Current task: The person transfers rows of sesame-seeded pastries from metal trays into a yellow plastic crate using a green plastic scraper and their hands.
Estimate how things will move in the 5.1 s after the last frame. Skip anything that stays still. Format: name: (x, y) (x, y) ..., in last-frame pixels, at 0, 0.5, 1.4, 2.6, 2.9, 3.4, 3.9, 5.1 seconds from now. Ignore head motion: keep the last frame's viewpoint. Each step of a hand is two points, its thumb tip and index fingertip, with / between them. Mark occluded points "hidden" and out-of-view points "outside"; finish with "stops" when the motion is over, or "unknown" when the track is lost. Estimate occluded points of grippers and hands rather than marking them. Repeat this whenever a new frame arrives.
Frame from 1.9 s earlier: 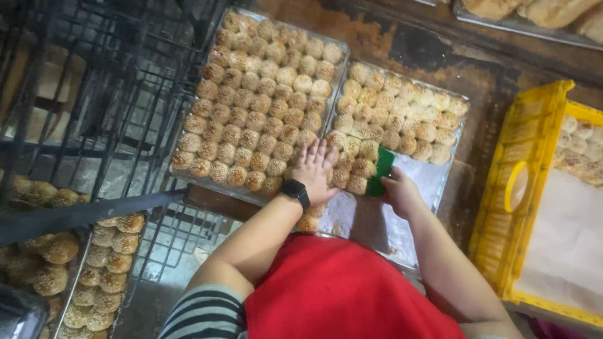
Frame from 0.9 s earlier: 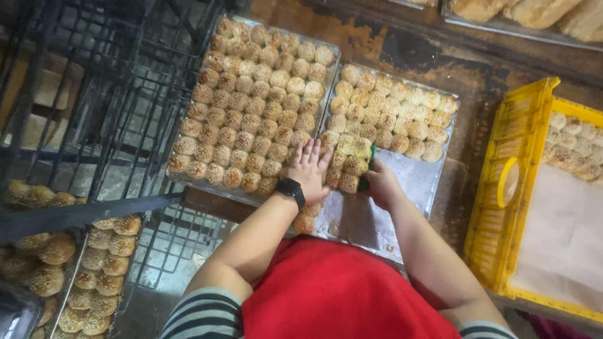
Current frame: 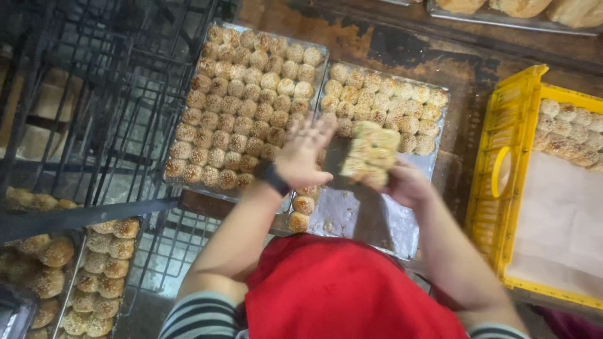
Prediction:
green plastic scraper: (496, 199) (583, 220) (552, 186) (347, 159) (336, 157) (332, 156) (329, 155) (330, 196)
small block of sesame pastries: (370, 154) (579, 193) (511, 157) stops
strip of sesame pastries: (305, 193) (305, 193) (305, 193) (305, 193) (291, 159) (295, 155) (289, 156) (310, 193)
left hand: (324, 175)/(331, 125) (309, 219)/(292, 179) (378, 265)/(365, 226) (314, 156)/(310, 128) (315, 154)/(311, 128) (313, 155)/(312, 128) (309, 168)/(310, 132) (314, 228)/(310, 185)
right hand: (389, 164)/(379, 150) (597, 212)/(584, 192) (570, 189)/(562, 177) (356, 162)/(361, 153) (341, 160)/(348, 150) (332, 159)/(337, 150) (331, 154)/(329, 145) (336, 205)/(340, 194)

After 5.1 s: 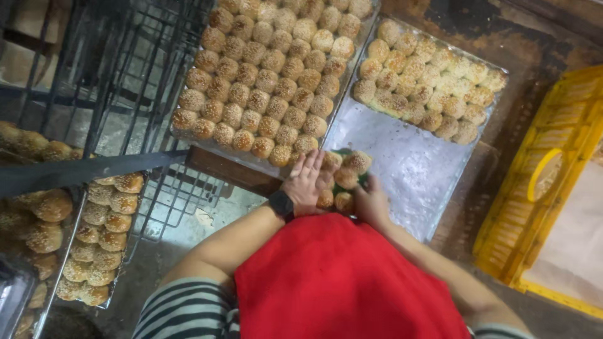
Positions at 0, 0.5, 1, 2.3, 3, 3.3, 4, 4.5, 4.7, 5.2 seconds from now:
green plastic scraper: (351, 175) hidden hidden outside outside outside outside outside outside (537, 112)
strip of sesame pastries: (341, 178) (352, 173) (474, 178) outside outside (596, 181) (602, 181) stops
left hand: (330, 207)/(334, 162) (352, 211)/(370, 179) (477, 230)/(528, 200) outside outside outside outside (491, 234)/(498, 213) (457, 225)/(459, 200) (450, 142)/(468, 83)
right hand: (356, 186)/(361, 174) (363, 181)/(363, 169) (498, 196)/(493, 174) outside outside outside outside outside outside (562, 110)/(568, 100)

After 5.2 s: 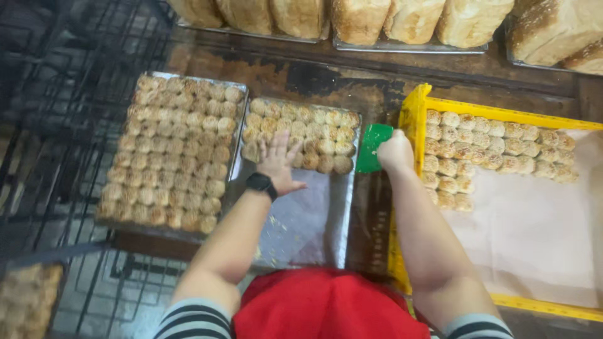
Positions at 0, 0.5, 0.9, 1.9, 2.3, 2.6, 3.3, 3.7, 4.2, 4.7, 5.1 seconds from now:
green plastic scraper: (375, 148) (361, 132) (363, 141) (347, 119) (349, 129) (351, 118) (352, 121) (350, 117) (346, 121) (341, 130) (367, 95)
double row of sesame pastries: (337, 142) (337, 142) (337, 142) (334, 138) (335, 140) (336, 135) (334, 138) (333, 133) (333, 131) (336, 131) (369, 92)
left hand: (306, 187)/(300, 140) (303, 168)/(299, 121) (303, 167)/(300, 121) (301, 167)/(296, 118) (315, 171)/(324, 114) (314, 161)/(327, 101) (316, 168)/(326, 112) (317, 169)/(323, 110) (316, 167)/(317, 109) (314, 167)/(326, 110) (337, 133)/(360, 62)
right hand: (388, 143)/(392, 134) (364, 142)/(372, 137) (368, 141)/(373, 137) (352, 130)/(353, 128) (356, 136)/(357, 132) (356, 126)/(359, 122) (354, 131)/(357, 127) (351, 127)/(349, 122) (354, 125)/(357, 117) (355, 127)/(353, 119) (391, 85)/(386, 73)

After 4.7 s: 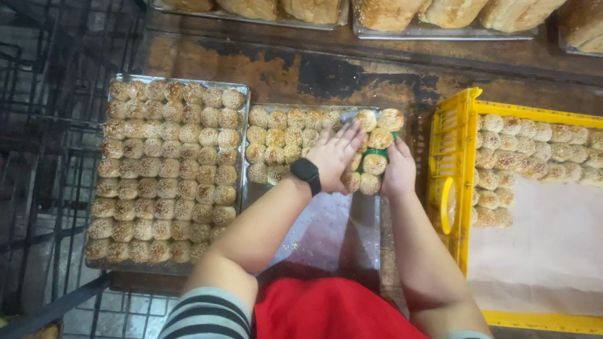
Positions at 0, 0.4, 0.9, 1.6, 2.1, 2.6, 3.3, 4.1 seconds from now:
green plastic scraper: (379, 151) (427, 125) (602, 208) (568, 212) outside outside stops
double row of sesame pastries: (371, 151) (431, 122) outside (586, 227) outside (592, 232) (587, 228) (577, 228)
left hand: (346, 194)/(361, 128) (385, 167)/(422, 83) (555, 240)/outside (548, 261)/(565, 215) (516, 266)/(536, 230) (446, 293)/(451, 260) (394, 303)/(390, 268) (404, 307)/(396, 268)
right hand: (390, 141)/(386, 131) (452, 106)/(443, 88) outside (577, 210)/(569, 199) outside (557, 213)/(578, 184) (577, 209)/outside (553, 247)/(583, 201)

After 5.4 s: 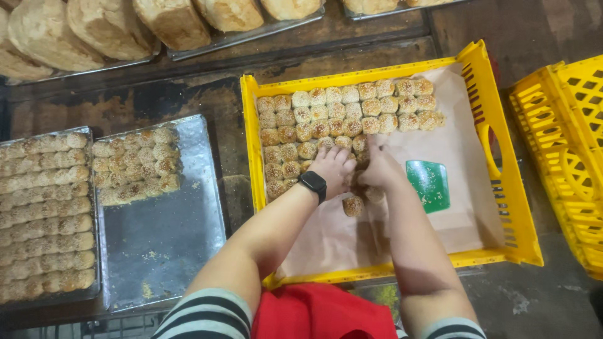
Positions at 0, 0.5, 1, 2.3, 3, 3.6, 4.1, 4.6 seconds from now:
green plastic scraper: (428, 186) (428, 186) (428, 186) (428, 186) (428, 186) (410, 192) (302, 142) (159, 153)
double row of sesame pastries: (363, 169) (355, 174) (356, 175) (361, 160) (360, 160) (352, 160) stops
left hand: (349, 187)/(354, 160) (353, 190)/(367, 164) (353, 185)/(361, 163) (145, 302)/(100, 277) (152, 295)/(108, 267) (145, 299)/(104, 270) (130, 226)/(101, 198) (118, 207)/(101, 166)
right hand: (360, 182)/(370, 136) (355, 202)/(366, 182) (348, 240)/(358, 213) (370, 151)/(389, 138) (374, 171)/(385, 140) (407, 180)/(420, 154) (313, 152)/(322, 133) (184, 154)/(195, 143)

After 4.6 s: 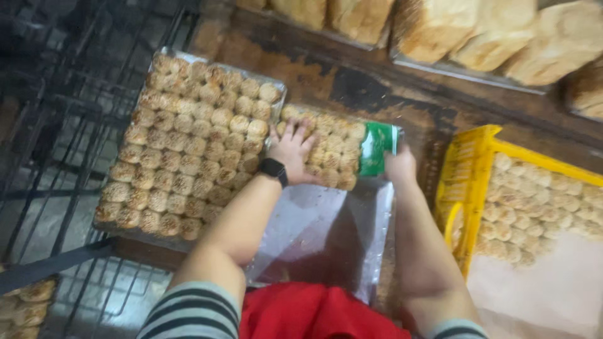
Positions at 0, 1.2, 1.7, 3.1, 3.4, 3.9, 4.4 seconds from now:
green plastic scraper: (379, 149) (372, 158) (365, 148) (386, 190) (396, 237) (537, 280) outside
cluster of sesame pastries: (342, 156) (346, 159) (346, 162) (361, 196) (385, 215) (512, 252) outside
left hand: (318, 184)/(314, 132) (339, 195)/(350, 138) (337, 196)/(354, 135) (373, 211)/(356, 171) (376, 186)/(382, 179) (438, 218)/(445, 204) (397, 256)/(394, 238)
right hand: (385, 155)/(392, 147) (375, 168)/(377, 164) (362, 161)/(356, 150) (378, 197)/(369, 187) (406, 216)/(393, 201) (548, 267)/(539, 247) outside

